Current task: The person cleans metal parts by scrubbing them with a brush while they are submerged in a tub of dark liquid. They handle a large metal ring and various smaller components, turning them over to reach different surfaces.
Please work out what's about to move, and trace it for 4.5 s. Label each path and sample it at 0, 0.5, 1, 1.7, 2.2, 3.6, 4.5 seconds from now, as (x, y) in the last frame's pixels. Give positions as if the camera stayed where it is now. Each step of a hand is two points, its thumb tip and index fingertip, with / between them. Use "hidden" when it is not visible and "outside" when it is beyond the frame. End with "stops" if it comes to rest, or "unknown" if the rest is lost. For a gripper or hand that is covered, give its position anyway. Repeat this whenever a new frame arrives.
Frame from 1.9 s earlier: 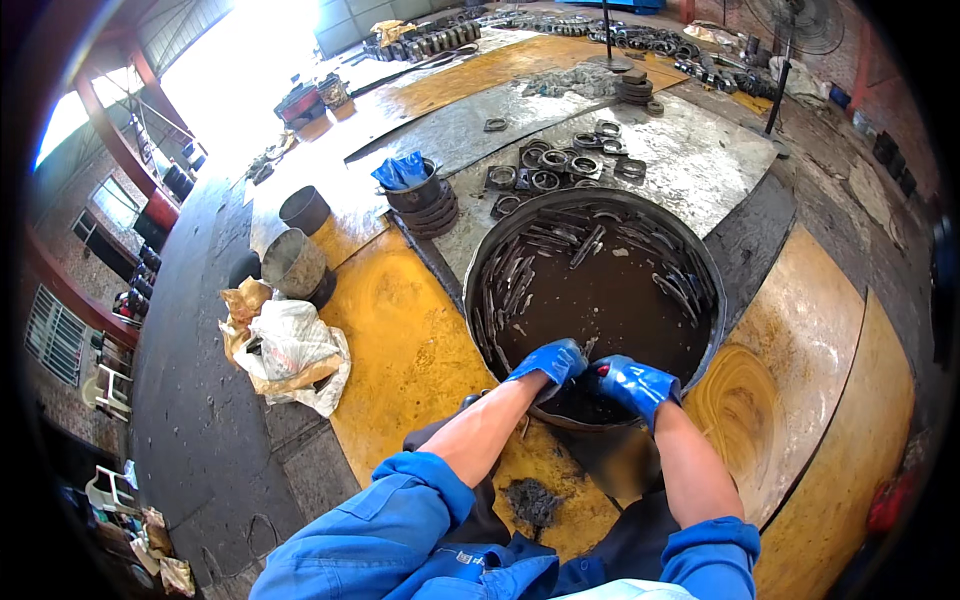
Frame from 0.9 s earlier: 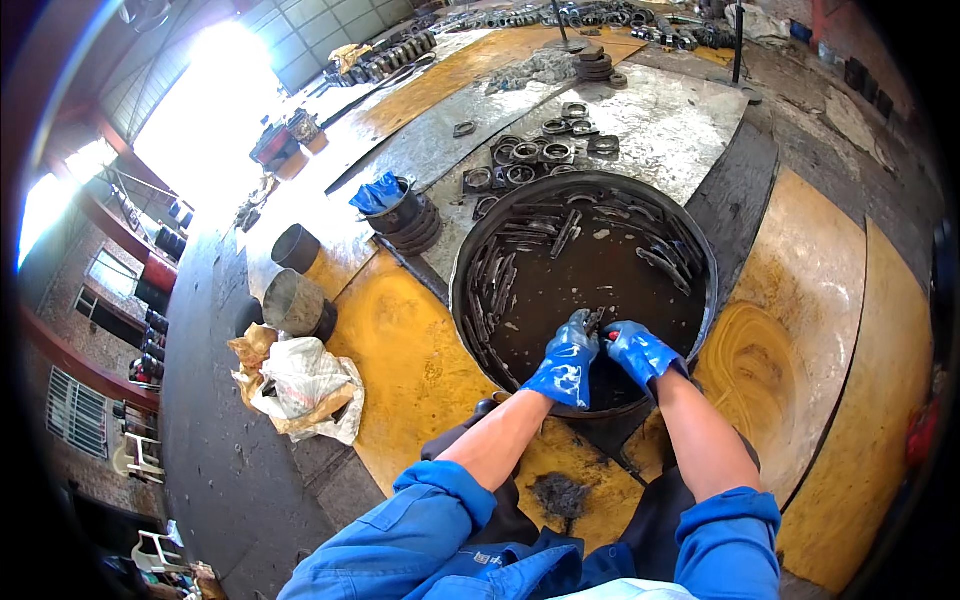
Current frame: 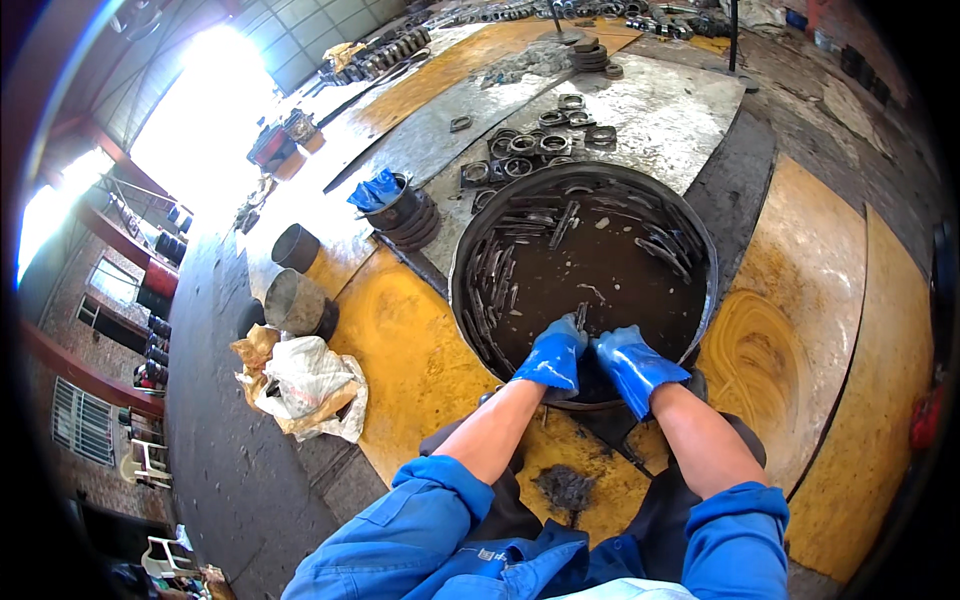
square metal plate with ring: (581, 321) (574, 324) (571, 322) (574, 322) (572, 323) (533, 326) (579, 315)
red-tipped brush: (594, 344) (591, 347) (597, 341) (590, 335) (587, 347) (574, 338) (627, 306)
left hand: (582, 333)/(572, 322) (574, 351)/(565, 327) (574, 347)/(566, 331) (578, 316)/(566, 330) (572, 319)/(574, 326) (519, 308)/(550, 306) (582, 322)/(578, 314)
right hand: (603, 354)/(600, 353) (602, 351)/(590, 340) (596, 350)/(597, 348) (597, 357)/(593, 349) (593, 360)/(583, 345) (571, 342)/(569, 336) (624, 310)/(627, 313)

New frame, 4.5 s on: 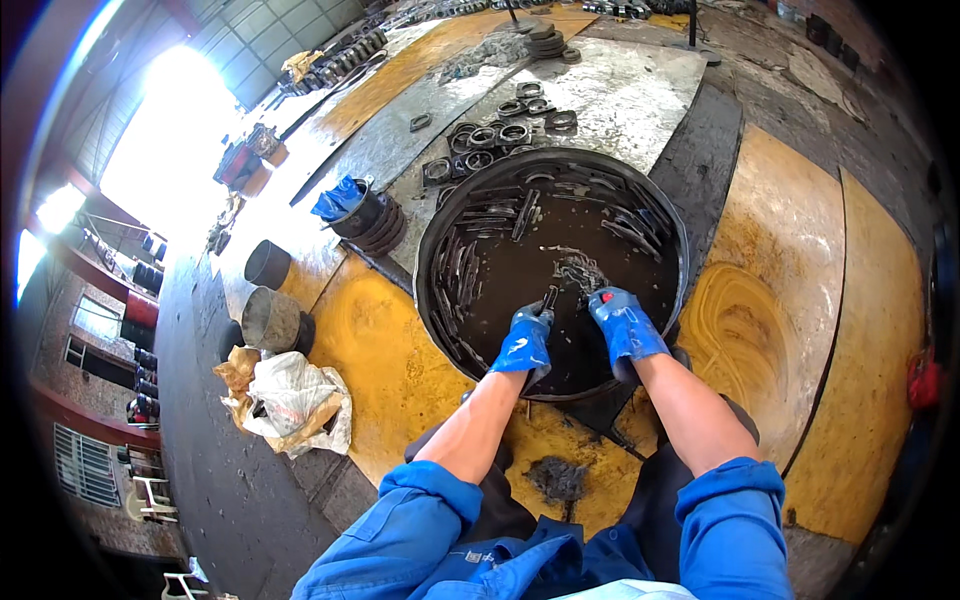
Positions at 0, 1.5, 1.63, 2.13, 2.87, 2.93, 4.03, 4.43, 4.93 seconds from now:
square metal plate with ring: (547, 304) (555, 309) (545, 304) (532, 307) (519, 293) (522, 291) (525, 287) (530, 302) (530, 315)
red-tipped brush: (595, 291) (580, 320) (570, 303) (584, 269) (565, 310) (566, 310) (579, 304) (587, 287) (548, 300)
left hand: (552, 312)/(547, 304) (567, 311)/(564, 315) (546, 306)/(545, 315) (532, 290)/(545, 299) (502, 273)/(512, 273) (503, 273)/(513, 273) (495, 279)/(515, 284) (512, 284)/(527, 294) (534, 295)/(536, 305)
right hand: (592, 295)/(597, 298) (583, 331)/(582, 318) (571, 307)/(569, 298) (601, 261)/(594, 261) (573, 310)/(570, 306) (573, 316)/(569, 311) (589, 313)/(586, 300) (590, 291)/(588, 281) (549, 306)/(545, 294)

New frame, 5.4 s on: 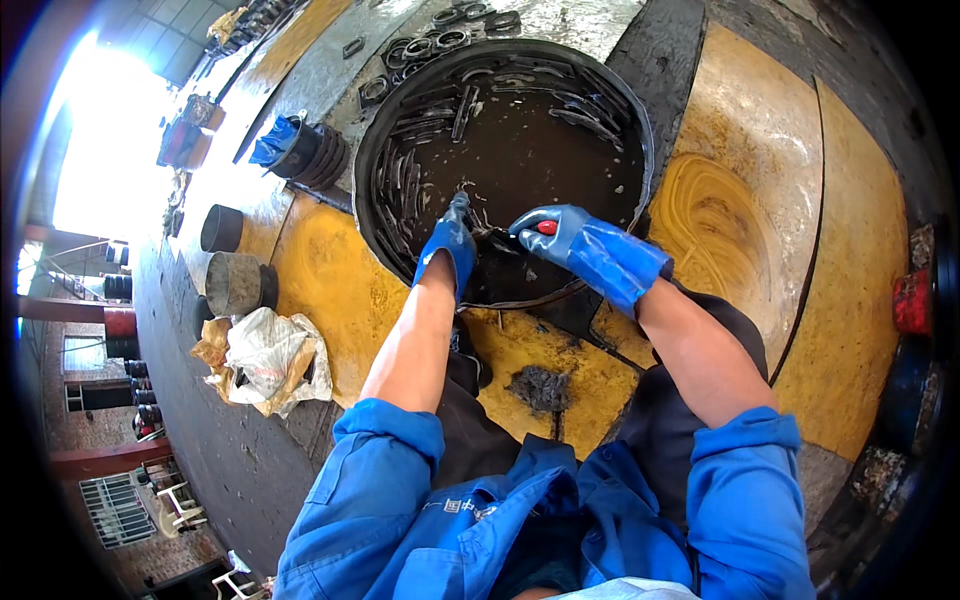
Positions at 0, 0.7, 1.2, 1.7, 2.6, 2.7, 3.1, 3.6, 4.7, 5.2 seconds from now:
square metal plate with ring: (475, 225) (525, 222) (505, 226) (477, 228) (485, 234) (481, 234) (473, 242) (462, 250) (463, 235) (479, 233)
red-tipped brush: (514, 232) (554, 187) (540, 216) (520, 223) (513, 213) (512, 210) (493, 205) (503, 270) (512, 202) (514, 220)
left hand: (471, 208)/(472, 221) (503, 248)/(518, 221) (487, 244)/(493, 204) (478, 233)/(465, 209) (475, 213)/(496, 220) (466, 222)/(483, 225) (472, 222)/(485, 229) (462, 244)/(453, 248) (454, 215)/(465, 231) (457, 214)/(475, 216)
right hand: (526, 239)/(515, 232) (550, 184)/(556, 176) (547, 224)/(547, 225) (539, 231)/(536, 231) (516, 197)/(516, 208) (509, 195)/(509, 204) (501, 190)/(498, 205) (509, 269)/(504, 263) (509, 203)/(509, 207) (506, 220)/(507, 227)

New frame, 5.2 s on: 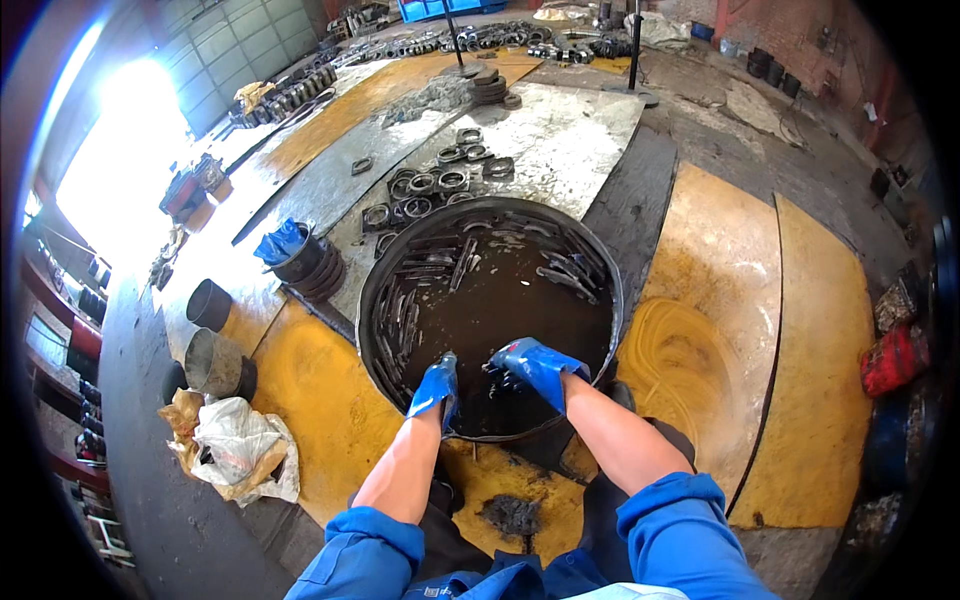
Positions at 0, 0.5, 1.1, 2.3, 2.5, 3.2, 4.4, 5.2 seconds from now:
square metal plate with ring: (464, 373) (474, 372) (474, 338) (456, 343) (458, 330) (433, 310) (444, 318) (466, 334)
red-tipped brush: (497, 364) (498, 377) (498, 335) (505, 312) (517, 316) (498, 360) (518, 335) (513, 332)
left hand: (446, 354)/(460, 357) (468, 353)/(482, 350) (477, 342)/(483, 354) (427, 318)/(444, 322) (423, 314)/(441, 319) (386, 310)/(407, 312) (395, 303)/(417, 306) (430, 316)/(454, 330)
right hand: (489, 364)/(489, 369) (507, 386)/(493, 372) (501, 344)/(495, 336) (524, 310)/(517, 304) (534, 311)/(528, 307) (514, 362)/(506, 355) (532, 343)/(524, 331) (532, 317)/(526, 318)

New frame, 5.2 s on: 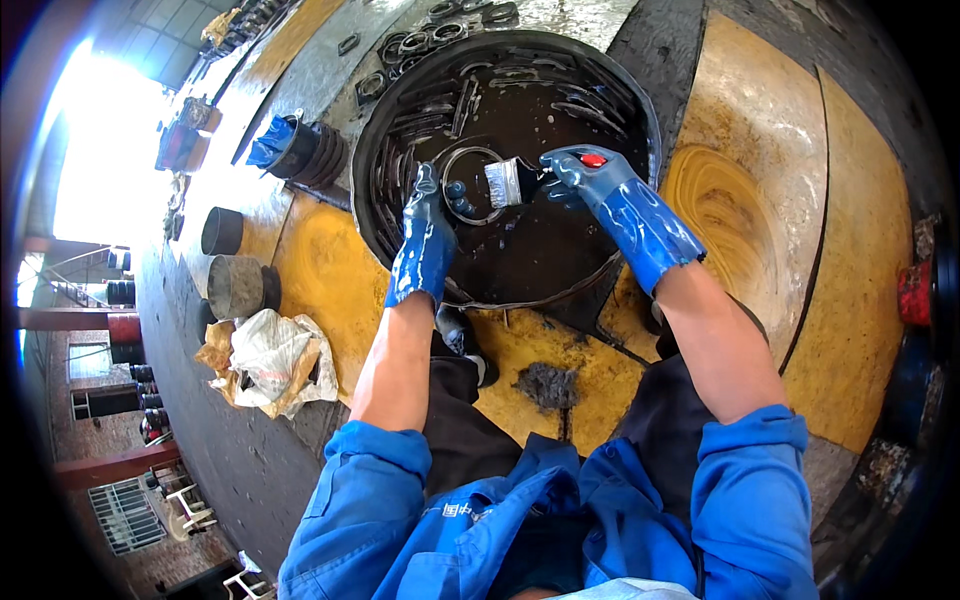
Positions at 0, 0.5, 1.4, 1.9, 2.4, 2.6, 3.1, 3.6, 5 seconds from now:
square metal plate with ring: (474, 184) (484, 193) (478, 192) (469, 193) (468, 192) (463, 192) (469, 183) (447, 169) (467, 177)
red-tipped brush: (531, 177) (527, 195) (513, 201) (510, 185) (510, 181) (527, 178) (528, 165) (520, 196) (553, 176)
left hand: (427, 171)/(460, 182) (455, 166)/(473, 183) (448, 162)/(470, 182) (434, 166)/(455, 180) (434, 165)/(450, 177) (430, 165)/(449, 180) (427, 168)/(448, 178) (397, 190)/(421, 189) (416, 165)/(437, 159)
right hand: (551, 158)/(545, 159) (540, 186)/(535, 182) (534, 223)/(521, 215) (527, 199)/(519, 185) (531, 199)/(524, 186) (542, 193)/(534, 180) (544, 168)/(537, 156) (538, 197)/(531, 186) (572, 187)/(566, 173)

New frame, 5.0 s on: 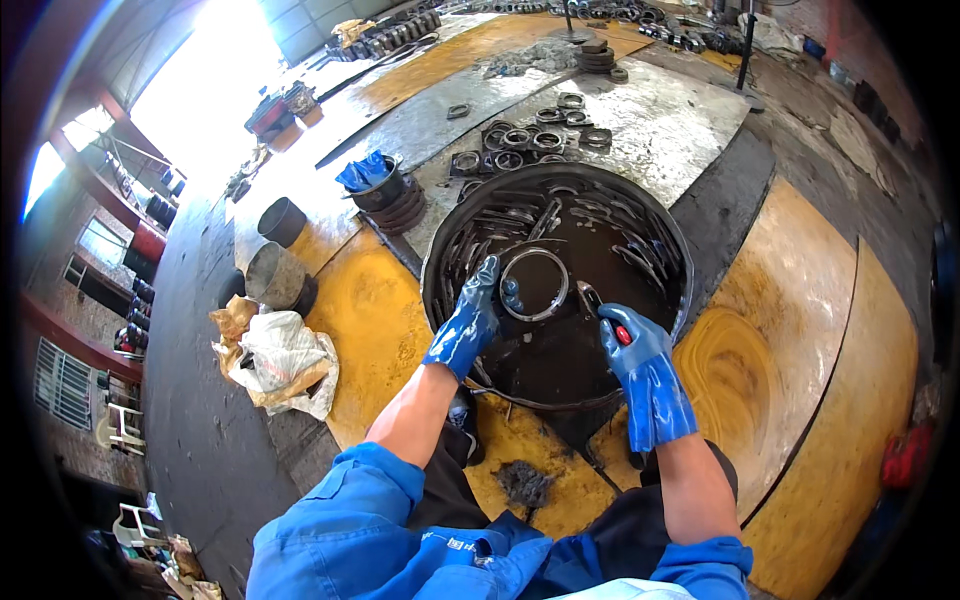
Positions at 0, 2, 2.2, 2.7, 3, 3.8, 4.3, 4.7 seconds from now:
square metal plate with ring: (533, 285) (523, 250) (520, 250) (520, 249) (526, 252) (534, 258) (540, 261) (537, 266)
red-tipped brush: (600, 310) (585, 284) (579, 284) (559, 310) (539, 318) (558, 298) (554, 305) (572, 281)
left hand: (497, 259)/(514, 261) (482, 233)/(494, 237) (478, 235)/(490, 241) (493, 243)/(502, 259) (500, 247)/(507, 265) (518, 252)/(521, 276) (523, 257)/(530, 254) (527, 258)/(532, 259)
right hand: (611, 324)/(610, 311) (594, 299)/(594, 284) (589, 300)/(590, 286) (568, 317)/(568, 303) (548, 321)/(547, 311) (566, 311)/(565, 297) (564, 311)/(564, 298) (581, 297)/(581, 287)

